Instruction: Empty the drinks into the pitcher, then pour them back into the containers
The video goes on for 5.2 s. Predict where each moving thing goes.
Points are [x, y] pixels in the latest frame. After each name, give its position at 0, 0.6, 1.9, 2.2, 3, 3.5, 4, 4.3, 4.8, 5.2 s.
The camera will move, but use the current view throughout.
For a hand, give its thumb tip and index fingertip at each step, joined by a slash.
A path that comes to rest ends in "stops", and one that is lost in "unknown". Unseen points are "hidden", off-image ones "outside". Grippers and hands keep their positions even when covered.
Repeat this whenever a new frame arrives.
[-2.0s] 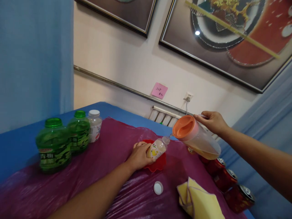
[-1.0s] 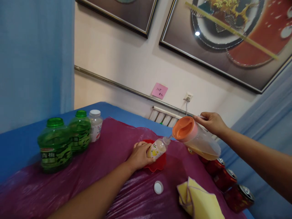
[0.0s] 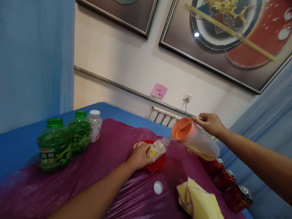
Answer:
clear pitcher with orange lid: [195, 139] [194, 139] hidden hidden [203, 138] stops
small clear bottle with yellow fruit label: [157, 150] [157, 150] [154, 143] [154, 143] [155, 143] [155, 145] [157, 149] stops
white bottle cap: [158, 187] [158, 187] [158, 187] [158, 187] [158, 186] [176, 130] [167, 134] [167, 134] stops
left hand: [154, 161]/[154, 149] [154, 162]/[154, 149] [154, 152]/[151, 142] [154, 152]/[151, 142] [155, 153]/[151, 142] [154, 154]/[151, 143] [155, 159]/[155, 146] stops

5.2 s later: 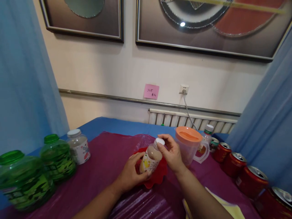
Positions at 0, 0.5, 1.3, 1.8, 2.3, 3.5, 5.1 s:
small clear bottle with yellow fruit label: [151, 159] [151, 158] [151, 158] [150, 158] [150, 157] [226, 161] [213, 150]
white bottle cap: [160, 142] [158, 141] [159, 142] [158, 142] [158, 141] [242, 138] [216, 139]
left hand: [149, 173]/[149, 155] [149, 172]/[148, 154] [149, 172]/[148, 154] [148, 172]/[148, 154] [149, 171]/[147, 154] [150, 164]/[150, 153] [147, 162]/[150, 159]
right hand: [158, 144]/[158, 138] [163, 141]/[159, 133] [164, 142]/[161, 133] [162, 143]/[160, 135] [160, 144]/[161, 137] [222, 148]/[229, 141] [115, 178]/[105, 170]

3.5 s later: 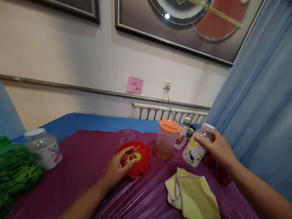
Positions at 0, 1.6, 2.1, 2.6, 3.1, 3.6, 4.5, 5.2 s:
small clear bottle with yellow fruit label: [198, 147] [189, 140] stops
white bottle cap: [209, 128] [192, 130] stops
small clear bottle with red fruit label: [45, 150] [45, 150] [34, 163] [58, 153] [127, 141] [125, 144] stops
white bottle cap: [35, 133] [35, 133] [55, 135] [71, 136] [142, 136] [140, 139] stops
right hand: [195, 137]/[200, 131] [96, 177]/[84, 172] [38, 155]/[20, 144] [66, 142]/[69, 131] [139, 139]/[141, 132] [139, 141]/[139, 136] stops

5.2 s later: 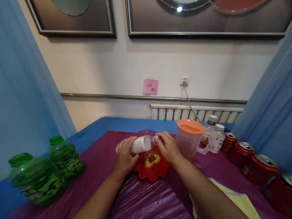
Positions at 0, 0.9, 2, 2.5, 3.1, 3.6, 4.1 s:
clear pitcher with orange lid: [189, 139] [189, 139] [189, 139] [188, 142] [187, 136] [183, 131] [183, 131]
small clear bottle with red fruit label: [142, 144] [136, 139] [147, 149] [147, 150] [148, 154] [148, 156] [147, 157]
white bottle cap: [158, 139] [159, 137] [138, 199] stops
left hand: [137, 151]/[137, 138] [138, 147]/[130, 137] [150, 160]/[145, 144] [151, 161]/[146, 146] [152, 165]/[147, 146] [152, 166]/[148, 147] [152, 167]/[148, 149]
right hand: [156, 139]/[154, 136] [158, 139]/[156, 133] [181, 170]/[182, 162] [206, 133]/[206, 141] [193, 109]/[204, 121] [180, 105]/[196, 111] [176, 106]/[191, 111]

